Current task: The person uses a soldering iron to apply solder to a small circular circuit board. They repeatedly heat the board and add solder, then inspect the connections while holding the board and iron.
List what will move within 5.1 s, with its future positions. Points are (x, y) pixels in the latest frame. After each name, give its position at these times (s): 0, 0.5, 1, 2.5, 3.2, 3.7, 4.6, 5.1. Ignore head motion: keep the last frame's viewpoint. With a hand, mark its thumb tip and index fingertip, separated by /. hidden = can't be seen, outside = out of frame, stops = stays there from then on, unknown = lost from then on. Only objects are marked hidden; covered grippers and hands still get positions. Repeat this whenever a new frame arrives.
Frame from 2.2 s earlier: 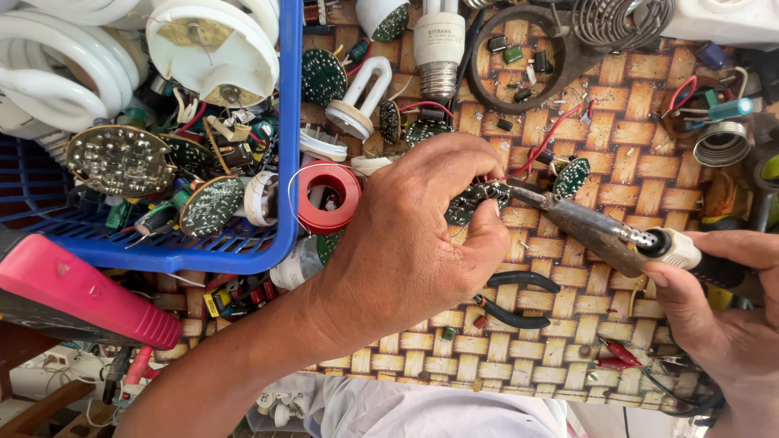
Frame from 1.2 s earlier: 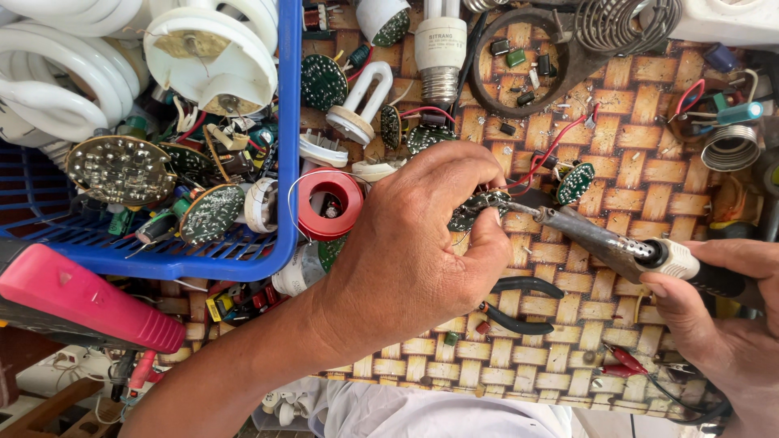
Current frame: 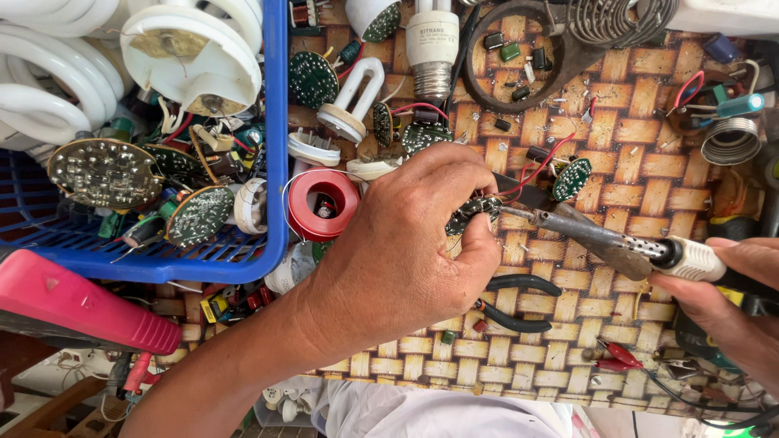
round circuit board with red wires: (472, 213) (474, 213) (474, 212) (473, 204) (484, 212) (493, 210) (480, 186) (481, 177)
soldering iron: hidden (685, 255) (684, 253) (708, 235) (686, 190) (656, 162) (670, 174) (670, 174)
knife with wooden handle: (582, 229) (582, 229) (582, 229) (582, 229) (582, 229) (582, 229) (649, 263) (714, 194)
left hand: (473, 224)/(484, 195) (475, 226)/(487, 196) (475, 224)/(490, 196) (474, 224)/(489, 190) (489, 219)/(511, 178) (504, 218)/(514, 190) (480, 192)/(496, 157) (485, 190)/(500, 158)

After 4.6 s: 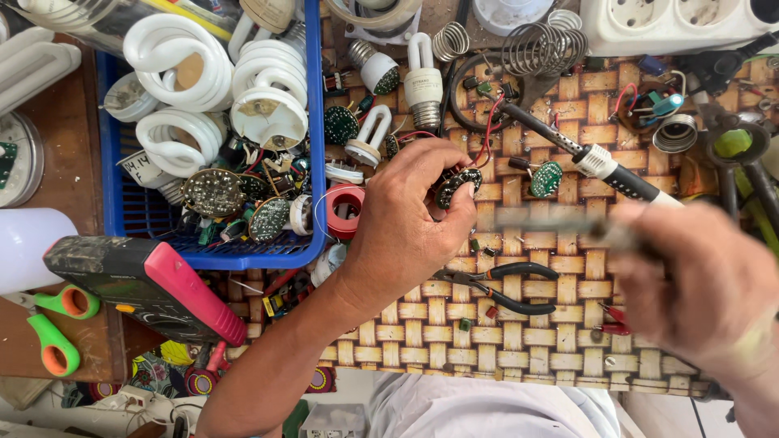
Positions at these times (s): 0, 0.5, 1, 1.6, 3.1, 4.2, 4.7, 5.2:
round circuit board with red wires: (458, 185) (456, 177) (452, 173) (456, 179) (489, 212) (488, 214) (488, 223) (481, 212)
soldering iron: (595, 162) (595, 162) (595, 162) (595, 162) (596, 160) (649, 192) (648, 192) (647, 179)
knife with wooden handle: (590, 227) (616, 169) (523, 280) (549, 208) (553, 248) stops
left hand: (459, 189)/(466, 163) (460, 186)/(467, 162) (457, 176)/(461, 152) (459, 186)/(467, 159) (498, 222)/(504, 185) (504, 230)/(505, 183) (527, 250)/(518, 180) (504, 231)/(503, 181)
right hand: (640, 228)/(649, 186) (644, 216)/(671, 169) (575, 312)/(576, 263) (560, 279)/(549, 240) (605, 190)/(621, 152) (635, 203)/(649, 186) (615, 212)/(642, 193) (637, 185)/(670, 171)

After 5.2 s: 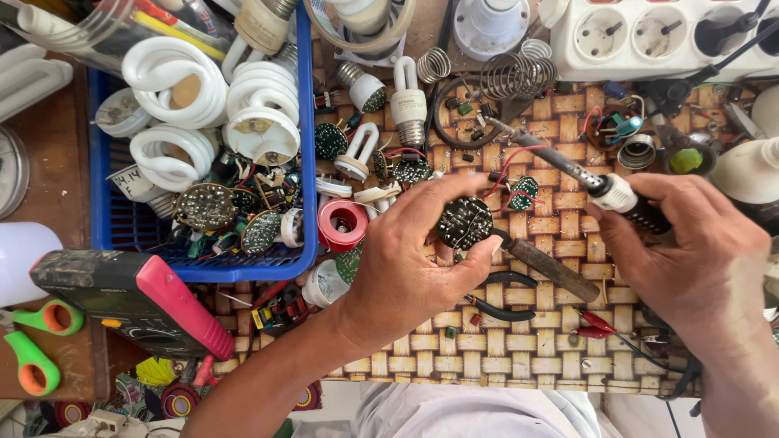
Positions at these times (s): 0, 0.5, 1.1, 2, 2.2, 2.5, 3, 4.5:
round circuit board with red wires: (464, 223) (457, 211) (498, 250) (502, 214) (520, 222) (523, 221) (515, 218) (506, 232)
soldering iron: (612, 192) (580, 183) (576, 188) stops
left hand: (485, 240)/(483, 194) (488, 220)/(457, 181) (529, 273)/(502, 218) (492, 255)/(521, 186) (500, 241)/(518, 187) (508, 249)/(516, 184) (499, 240)/(511, 189) (489, 249)/(500, 201)
right hand: (604, 197)/(632, 185) (586, 198)/(600, 175) (553, 267)/(562, 250) (522, 278)/(512, 245) (516, 276)/(523, 251) (510, 257)/(535, 241) (532, 256)/(533, 236) (536, 266)/(540, 255)

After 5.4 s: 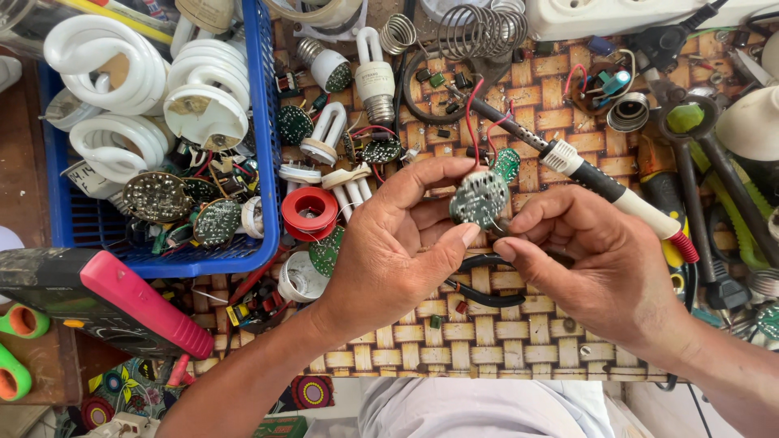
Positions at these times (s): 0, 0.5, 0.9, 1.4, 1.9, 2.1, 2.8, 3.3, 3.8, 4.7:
round circuit board with red wires: (480, 198) (480, 200) (472, 203) (458, 199) (394, 149) (388, 147) (388, 154) (389, 153) (390, 153) (396, 152)
soldering iron: (561, 157) (561, 157) (561, 157) (561, 157) (576, 158) (629, 162) (594, 199) (589, 200) (580, 202) (575, 207)
left hand: (473, 234)/(469, 165) (476, 237)/(463, 177) (478, 234)/(455, 184) (462, 222)/(452, 175) (405, 172)/(387, 127) (397, 168)/(381, 122) (392, 179)/(382, 125) (392, 180)/(384, 125) (397, 181)/(386, 126) (395, 177)/(392, 120)
right hand: (509, 251)/(519, 232) (496, 240)/(505, 234) (484, 245)/(495, 242) (484, 254)/(493, 240) (576, 189)/(592, 164) (620, 198)/(632, 156) (589, 229)/(612, 183) (584, 232)/(610, 188) (578, 230)/(600, 189) (577, 239)/(597, 189)

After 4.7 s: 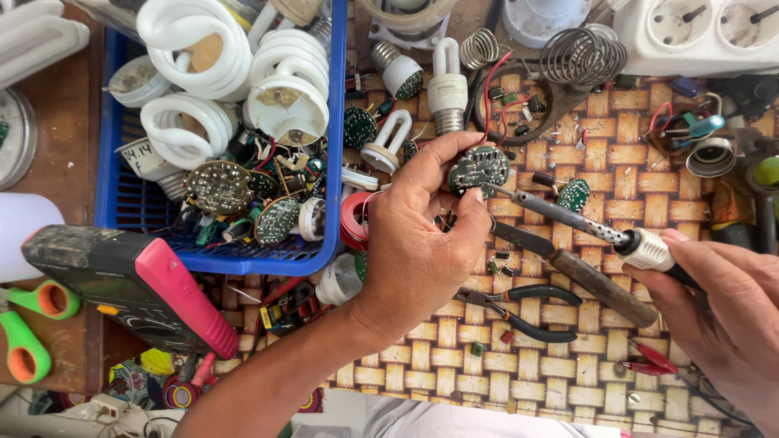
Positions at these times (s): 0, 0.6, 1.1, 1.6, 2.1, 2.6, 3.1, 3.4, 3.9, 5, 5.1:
round circuit board with red wires: (478, 172) (481, 172) (481, 176) (482, 176) (491, 167) (493, 165) (501, 167) (525, 190) (522, 186) (467, 162) (470, 161)
soldering iron: (645, 249) (658, 258) (664, 267) (661, 262) (669, 257) (673, 254) (673, 245) (585, 229) (631, 211) (638, 211) (638, 211)
left hand: (473, 198)/(479, 138) (477, 197)/(485, 142) (476, 201)/(489, 149) (477, 201)/(491, 141) (487, 200)/(496, 134) (493, 201)/(494, 126) (501, 203)/(499, 131) (529, 226)/(524, 164) (515, 219)/(508, 163) (463, 195)/(450, 130) (466, 196)/(451, 127)
right hand: (643, 282)/(674, 233) (645, 283)/(685, 244) (652, 287)/(686, 251) (647, 285)/(686, 248) (657, 276)/(697, 248) (662, 267)/(690, 245) (660, 268)/(691, 232) (558, 270)/(576, 246) (619, 248)/(614, 242) (576, 244)/(583, 222) (543, 250)/(542, 226)

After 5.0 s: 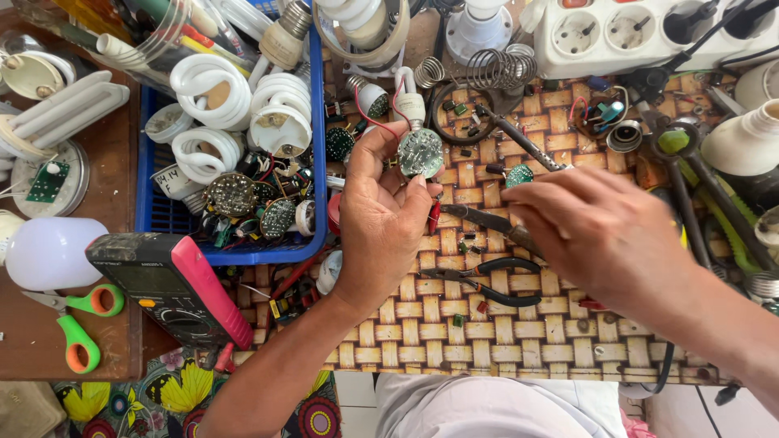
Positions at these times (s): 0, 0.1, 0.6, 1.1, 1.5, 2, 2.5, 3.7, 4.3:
round circuit board with red wires: (420, 153) (422, 153) (433, 158) (460, 171) (468, 174) (474, 177) (475, 183) (443, 170) (434, 160)
soldering iron: (565, 174) (565, 174) (565, 174) (565, 174) (565, 174) (565, 174) (565, 174) (568, 190) (584, 227)
left hand: (421, 180)/(404, 131) (423, 180)/(404, 129) (429, 185)/(417, 141) (453, 200)/(441, 158) (466, 206)/(450, 161) (473, 210)/(455, 162) (468, 211)/(461, 166) (438, 194)/(438, 149) (432, 184)/(426, 137)
right hand: (514, 209)/(517, 192) (487, 215)/(487, 198) (465, 226)/(467, 219) (482, 216)/(484, 206) (482, 219)/(478, 214) (482, 217)/(480, 221) (479, 226)/(478, 227) (564, 210)/(585, 194) (593, 253)/(610, 211)

